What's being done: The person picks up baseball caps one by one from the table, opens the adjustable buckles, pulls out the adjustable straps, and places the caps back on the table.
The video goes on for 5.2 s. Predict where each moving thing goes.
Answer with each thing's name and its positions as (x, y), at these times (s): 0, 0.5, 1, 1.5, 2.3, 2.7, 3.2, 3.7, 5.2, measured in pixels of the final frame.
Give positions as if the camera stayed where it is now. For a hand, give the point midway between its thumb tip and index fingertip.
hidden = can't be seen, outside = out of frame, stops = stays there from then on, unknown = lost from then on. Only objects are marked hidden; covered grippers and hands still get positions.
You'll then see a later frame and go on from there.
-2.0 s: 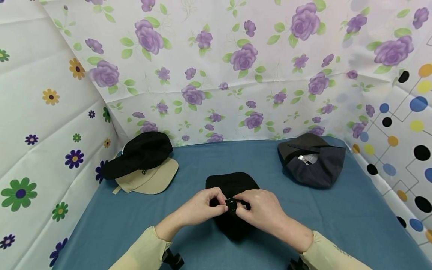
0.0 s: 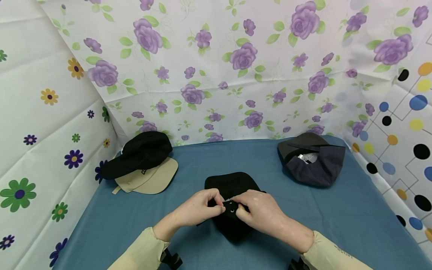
left hand: (221, 206) (219, 206) (212, 200) (212, 205) (228, 200) (228, 204) (229, 203) (231, 203) (229, 200)

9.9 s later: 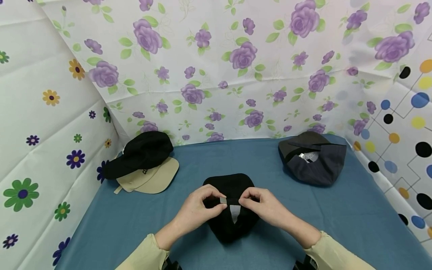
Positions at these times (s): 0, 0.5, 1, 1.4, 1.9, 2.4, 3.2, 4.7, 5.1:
left hand: (224, 201) (221, 201) (221, 200) (220, 200) (219, 201) (217, 201) stops
right hand: (237, 199) (239, 199) (239, 202) (239, 201) (241, 200) (242, 199) (245, 198) (249, 199) (250, 199)

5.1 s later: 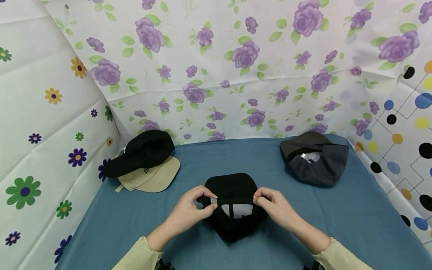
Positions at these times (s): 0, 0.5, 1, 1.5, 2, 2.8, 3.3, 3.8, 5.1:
right hand: (251, 199) (254, 199) (255, 199) (256, 199) (250, 200) (254, 200) (256, 200) (257, 197) (258, 192)

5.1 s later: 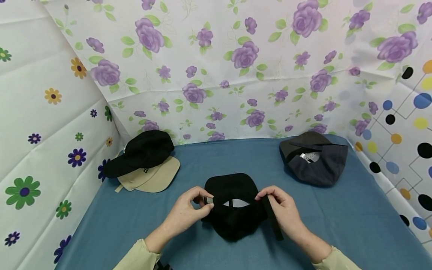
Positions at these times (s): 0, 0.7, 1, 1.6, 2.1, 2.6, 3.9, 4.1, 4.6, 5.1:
black cap with metal buckle: (234, 207) (235, 207) (234, 207) (234, 207) (235, 207) (235, 207) (240, 197) (252, 168) (260, 158) (260, 158)
left hand: (211, 199) (212, 200) (211, 200) (211, 200) (209, 200) (198, 193) (212, 196) (222, 170) (220, 165) (217, 183)
right hand: (258, 191) (260, 186) (260, 191) (261, 182) (264, 183) (272, 183) (265, 194) (280, 166) (295, 161) (266, 182)

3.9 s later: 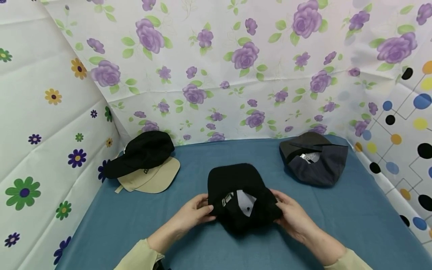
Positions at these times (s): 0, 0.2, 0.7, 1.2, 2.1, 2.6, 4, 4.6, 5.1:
black cap with metal buckle: (240, 198) (252, 169) (260, 158) stops
black cap with white logo: (143, 152) (143, 152) (143, 152) (143, 152) (143, 152) hidden (170, 129) (196, 244) (196, 244)
left hand: (212, 197) (222, 170) (220, 165) (218, 184) (148, 163) unknown
right hand: (266, 194) (280, 167) (295, 161) (266, 182) (220, 193) (200, 197) (243, 162) (263, 173) (219, 191)

